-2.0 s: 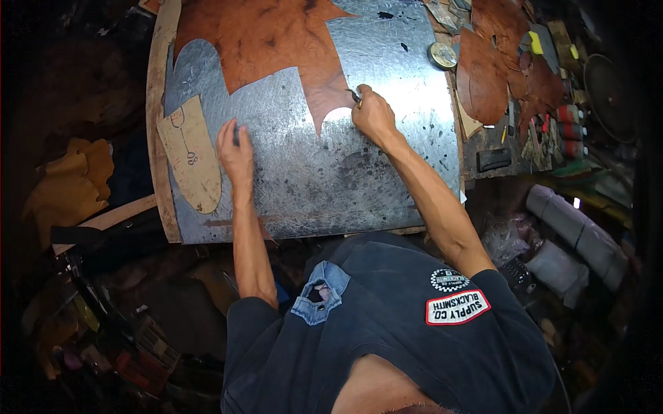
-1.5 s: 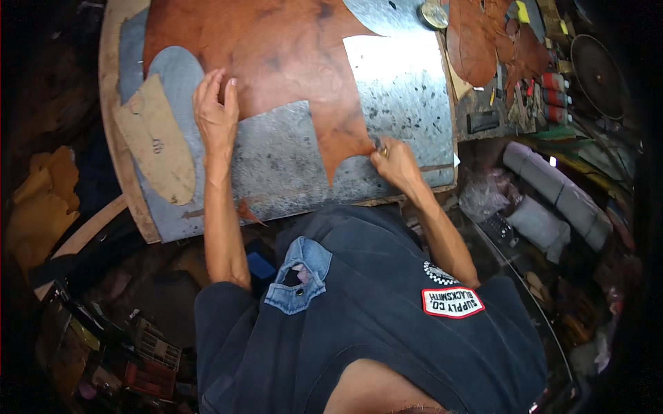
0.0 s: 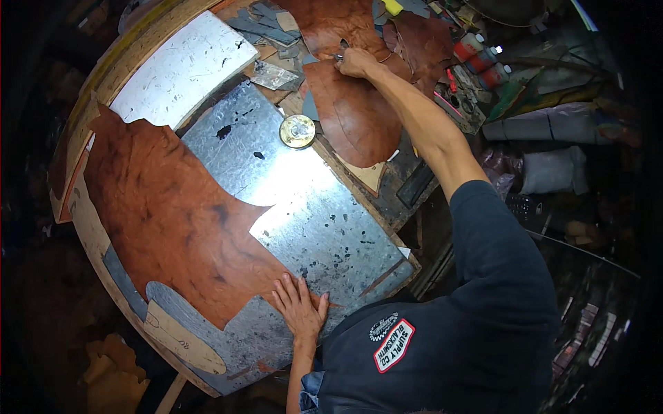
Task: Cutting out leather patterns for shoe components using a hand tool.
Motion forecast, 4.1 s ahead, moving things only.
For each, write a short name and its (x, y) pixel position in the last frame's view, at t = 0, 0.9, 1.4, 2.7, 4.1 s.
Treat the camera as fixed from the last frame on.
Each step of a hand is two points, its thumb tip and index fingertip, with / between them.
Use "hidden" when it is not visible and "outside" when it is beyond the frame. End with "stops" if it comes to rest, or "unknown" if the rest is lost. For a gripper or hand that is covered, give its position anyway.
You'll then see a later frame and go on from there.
hand cutting knife: (341, 56) (412, 53) (361, 162) hidden hidden
brown leather shoe tongue piece: hidden (397, 66) (319, 183) (313, 214) (313, 214)
blue-gray rounded tongue template: (310, 98) (310, 98) (310, 98) (329, 64) (291, 266)
right hand: (339, 65)/(345, 64) (403, 58)/(407, 61) (346, 173)/(342, 171) (343, 73)/(348, 63) (314, 277)/(303, 258)

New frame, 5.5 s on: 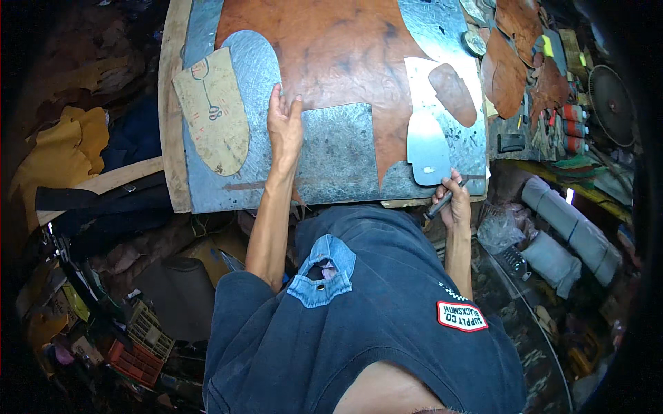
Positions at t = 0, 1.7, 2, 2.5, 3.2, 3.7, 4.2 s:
large brown leather hide: (323, 54) (322, 70) (322, 70) (322, 70) (313, 55) (310, 47) (297, 55)
hand cutting knife: (439, 205) (459, 197) (460, 198) (457, 196) (479, 188) hidden hidden
tan cardboard shoe pattern: (212, 112) (206, 98) (180, 85) stops
brown leather shoe tongue piece: (453, 94) (453, 94) (453, 94) (453, 94) (453, 94) (450, 94) (470, 95)
blue-gray rounded tongue template: (429, 148) (460, 140) (464, 140) (462, 138) (450, 166) stops
left hand: (301, 96)/(279, 83) (244, 119)/(206, 106) (204, 98)/(181, 90) (233, 72)/(210, 55) (254, 44)/(221, 35) (222, 24)/(220, 25) outside
right hand: (446, 178)/(446, 168) (468, 168)/(475, 159) (470, 169)/(476, 161) (466, 168)/(470, 161) (470, 182)/(471, 177) (450, 116)/(469, 111) (469, 138)/(486, 135)

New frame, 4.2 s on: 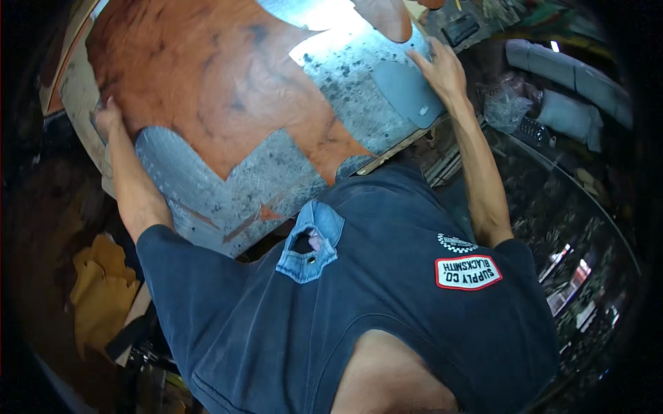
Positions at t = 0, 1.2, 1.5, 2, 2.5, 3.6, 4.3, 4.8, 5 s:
large brown leather hide: (207, 78) (189, 69) stops
hand cutting knife: hidden hidden (416, 15) (419, 15) hidden (446, 78) stops
blue-gray rounded tongue template: (407, 93) (360, 87) (369, 92) stops
small angular card template: (414, 9) (414, 9) (414, 9) (414, 9) (407, 9) (415, 66) (417, 64) (422, 70) (424, 72)
left hand: (105, 95)/(90, 102) (340, 119)/(316, 93) (332, 117)/(305, 94) (324, 118)/(296, 95) (324, 117)/(296, 95) (365, 42)/(388, 49) (368, 36)/(385, 41) (377, 39)/(391, 45) (378, 41)/(392, 47)
right hand: (410, 54)/(428, 38) (370, 102)/(374, 72) (409, 17)/(420, 17) (410, 16)/outside (406, 9)/outside (422, 87)/(413, 63) (421, 65)/(404, 59) (422, 72)/(408, 64) (422, 72)/(408, 65)

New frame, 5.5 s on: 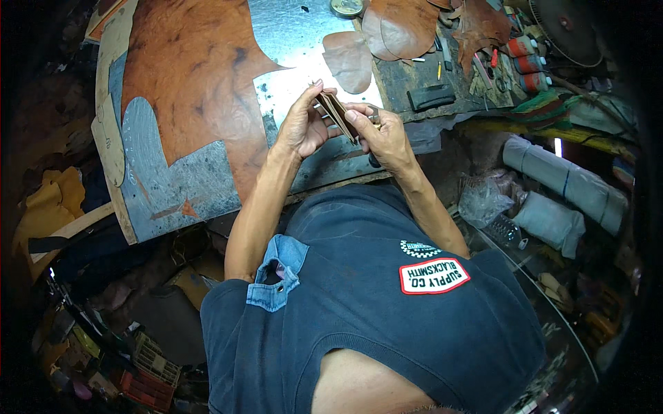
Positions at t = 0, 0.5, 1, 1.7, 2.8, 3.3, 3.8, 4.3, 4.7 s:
hand cutting knife: (374, 130) (370, 123) (387, 126) hidden hidden hidden hidden hidden hidden
stack of angular brown leather pieces: (336, 116) (334, 113) (349, 99) (373, 114) (376, 105) (374, 100) (374, 115) (373, 105) (359, 114)
small angular card template: (340, 115) (338, 112) (355, 121) (373, 110) (372, 104) (373, 96) (371, 113) (372, 100) (364, 110)
left hand: (318, 83)/(334, 92) (314, 83)/(336, 93) (325, 91)/(344, 97) (211, 160)/(200, 150) (263, 204)/(262, 183) (249, 206)/(249, 188) (246, 205)/(243, 186) (239, 181)/(235, 169) (256, 155)/(253, 141)
right hand: (350, 115)/(343, 109) (347, 120)/(342, 107) (372, 123)/(372, 106) (374, 131)/(388, 103) (379, 117)/(396, 97) (380, 110)/(394, 92) (377, 112)/(396, 93) (375, 115)/(393, 96) (371, 124)/(381, 97)

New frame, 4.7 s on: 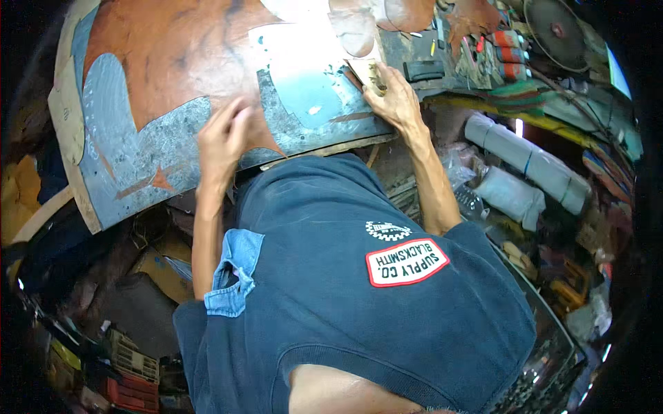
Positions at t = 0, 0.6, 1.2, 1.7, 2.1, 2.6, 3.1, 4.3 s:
hand cutting knife: hidden hidden hidden hidden (287, 109) hidden hidden (236, 124)
stack of angular brown leather pieces: (357, 77) (363, 75) (376, 76) (372, 83) stops
small angular card template: (367, 73) (368, 73) (379, 75) (279, 108) (246, 114) (247, 121) (244, 122) (247, 103)
left hand: (248, 112)/(244, 97) (355, 64)/(350, 62) (378, 64)/(367, 77) (226, 125)/(210, 101) (239, 137)/(212, 105) (242, 147)/(219, 118) (238, 147)/(216, 121) (292, 100)/(274, 99)
right hand: (369, 87)/(380, 63) (369, 88)/(379, 58) (391, 95)/(393, 76) (295, 111)/(300, 85) (273, 114)/(273, 90) (283, 139)/(275, 117) (280, 139)/(271, 120) (247, 136)/(242, 123)

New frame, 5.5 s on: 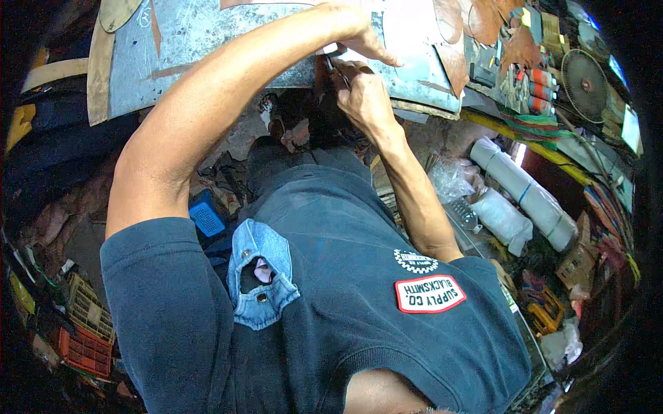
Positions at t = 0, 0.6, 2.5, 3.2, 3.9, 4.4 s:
hand cutting knife: (336, 70) (344, 82) (395, 46) (329, 29) (342, 16) (345, 7)
left hand: (399, 66)/(373, 50) (394, 61)/(364, 47) (356, 81)/(347, 63) stops
right hand: (340, 75)/(339, 62) (347, 91)/(345, 80) (395, 54)/(386, 45) (338, 30)/(322, 25) (354, 15)/(339, 13) (357, 5)/(344, 3)

